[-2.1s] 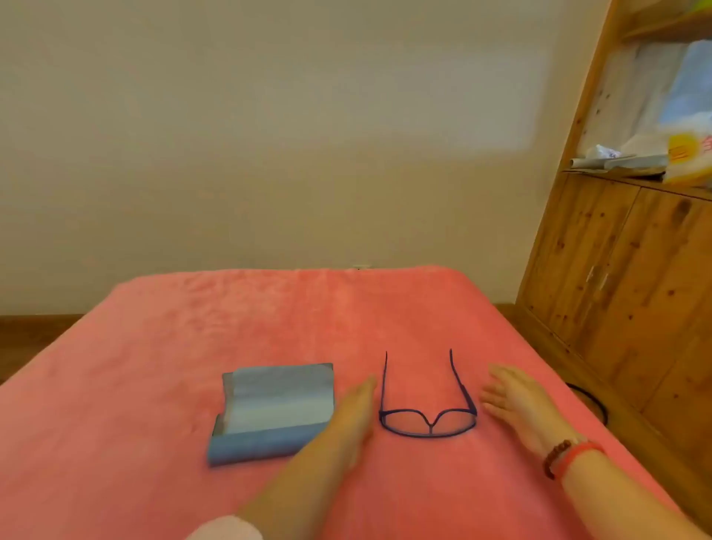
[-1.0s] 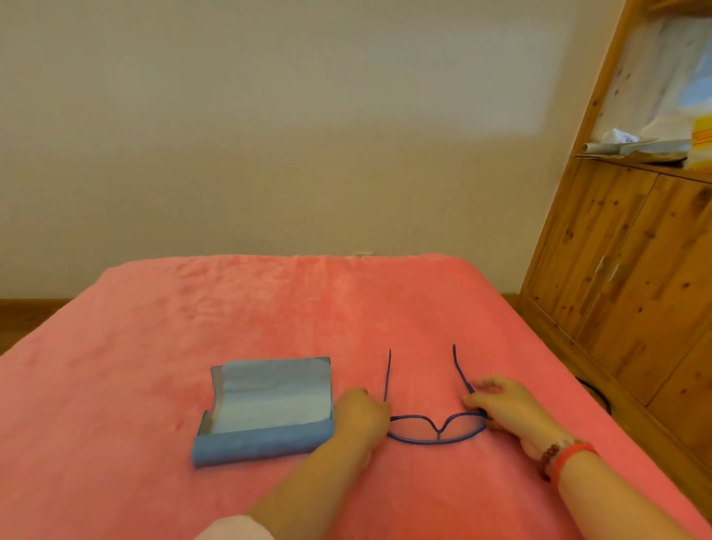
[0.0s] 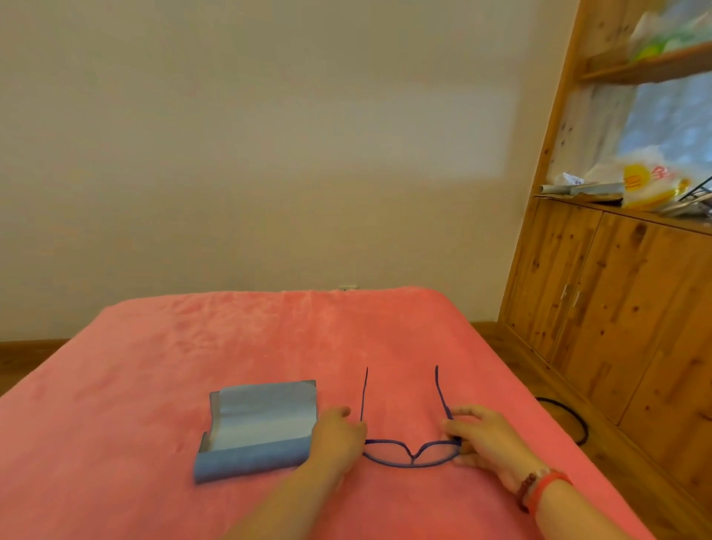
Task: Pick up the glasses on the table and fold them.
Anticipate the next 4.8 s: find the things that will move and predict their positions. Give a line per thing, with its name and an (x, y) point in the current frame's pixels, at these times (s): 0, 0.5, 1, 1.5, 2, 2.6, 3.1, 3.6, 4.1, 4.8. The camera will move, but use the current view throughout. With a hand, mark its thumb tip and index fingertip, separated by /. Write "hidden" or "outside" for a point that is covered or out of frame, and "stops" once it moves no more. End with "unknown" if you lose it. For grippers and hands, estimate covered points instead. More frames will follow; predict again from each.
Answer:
blue-framed glasses: (412, 450) (399, 460) (355, 479) (296, 504) outside outside outside outside outside outside
left hand: (355, 424)/(346, 405) (338, 432)/(332, 414) (289, 444)/(283, 415) (230, 459)/(229, 425) (161, 517)/(177, 463) outside outside outside outside outside/(206, 500)
right hand: (439, 426)/(442, 415) (431, 427)/(435, 416) (393, 438)/(400, 420) (346, 461)/(352, 430) (318, 495)/(314, 478) outside outside outside outside outside

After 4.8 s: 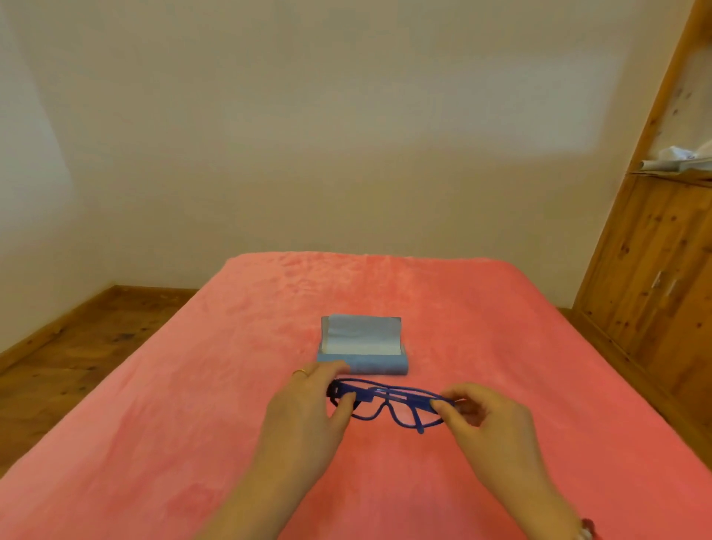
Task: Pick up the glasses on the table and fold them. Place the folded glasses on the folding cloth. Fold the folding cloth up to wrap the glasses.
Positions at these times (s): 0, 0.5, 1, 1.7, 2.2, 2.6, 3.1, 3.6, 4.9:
blue-framed glasses: (387, 402) (380, 332) (366, 304) (360, 331) (359, 339) (361, 342) (361, 344) stops
left hand: (349, 384)/(352, 354) (330, 330)/(338, 310) (318, 303)/(323, 276) (314, 332)/(314, 305) (317, 338)/(315, 313) (320, 339)/(320, 312) (319, 344)/(340, 332) (315, 347)/(329, 332) (340, 315)/(340, 306)
right hand: (432, 404)/(436, 404) (424, 335)/(423, 318) (410, 298)/(408, 289) (403, 304)/(393, 309) (400, 308)/(388, 314) (401, 310)/(390, 314) (389, 321)/(394, 347) (390, 327)/(400, 357) (392, 321)/(388, 307)

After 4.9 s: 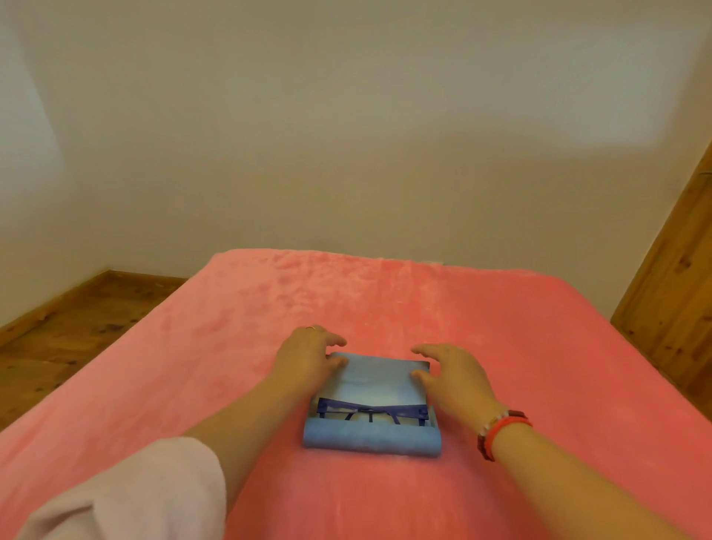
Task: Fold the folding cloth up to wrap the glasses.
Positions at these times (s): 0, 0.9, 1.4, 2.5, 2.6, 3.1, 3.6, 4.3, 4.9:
light blue cleaning cloth: (375, 382) (372, 382) (371, 390) (369, 412) (369, 414) (368, 416) (369, 414) stops
left hand: (343, 353)/(345, 337) (348, 361)/(351, 360) (350, 369)/(352, 370) (331, 417)/(329, 419) (331, 417)/(329, 420) (326, 417)/(320, 428) (339, 423)/(327, 413) (336, 428)/(325, 408) (328, 424)/(314, 412)
right hand: (417, 367)/(411, 343) (395, 363)/(385, 354) (401, 377)/(391, 375) (416, 420)/(404, 419) (413, 420)/(404, 422) (412, 414)/(398, 412) (420, 409)/(399, 405) (411, 419)/(405, 407) (402, 421)/(409, 419)

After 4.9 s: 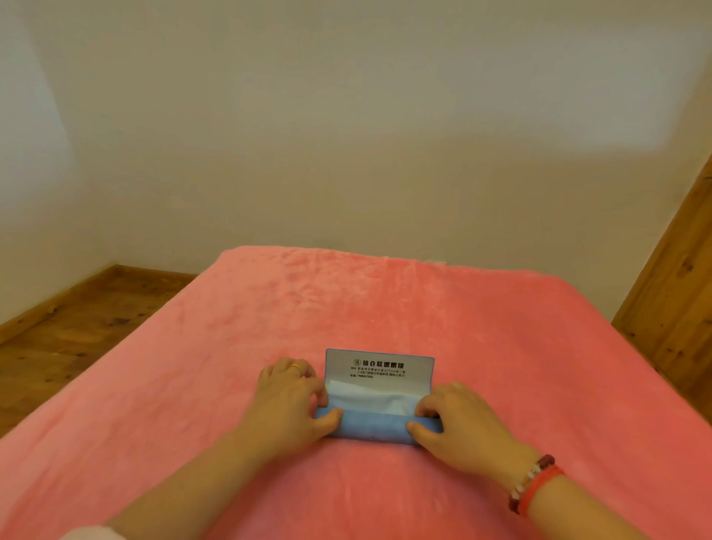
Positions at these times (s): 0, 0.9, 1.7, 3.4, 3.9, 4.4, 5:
left hand: (338, 413)/(324, 402) (316, 359)/(316, 346) (323, 342)/(343, 361) (315, 366)/(323, 369) unknown
right hand: (408, 412)/(414, 411) (441, 357)/(444, 345) (434, 357)/(415, 368) (439, 428)/(420, 386) (439, 440)/(421, 385) (442, 450)/(420, 417) (441, 460)/(414, 409)

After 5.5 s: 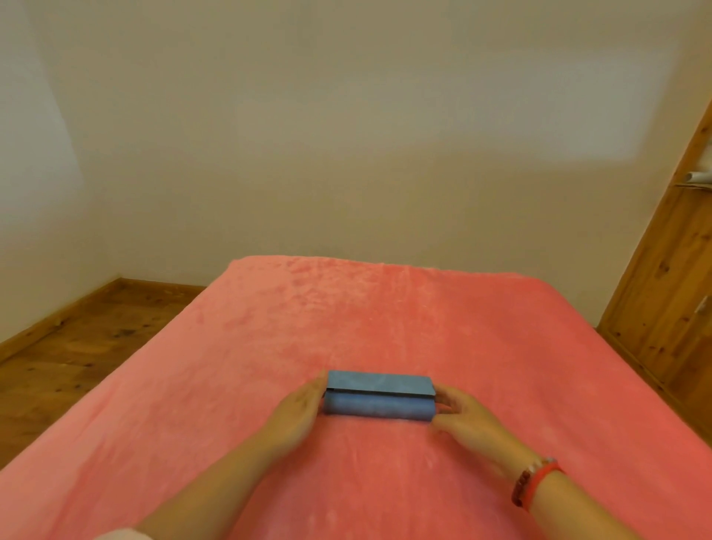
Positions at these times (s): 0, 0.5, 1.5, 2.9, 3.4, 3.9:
blue glasses case: (380, 395) (382, 396) (379, 397) (379, 397) (380, 399) (385, 422)
left hand: (322, 370)/(324, 378) (330, 380)/(335, 381) (364, 431)/(361, 383) (367, 436)/(362, 388) (366, 439)/(360, 387) (368, 519)/(364, 445)
right hand: (431, 430)/(409, 389) (429, 434)/(427, 381) (418, 440)/(409, 382) (418, 447)/(409, 391) (422, 447)/(412, 387) (455, 513)/(431, 434)

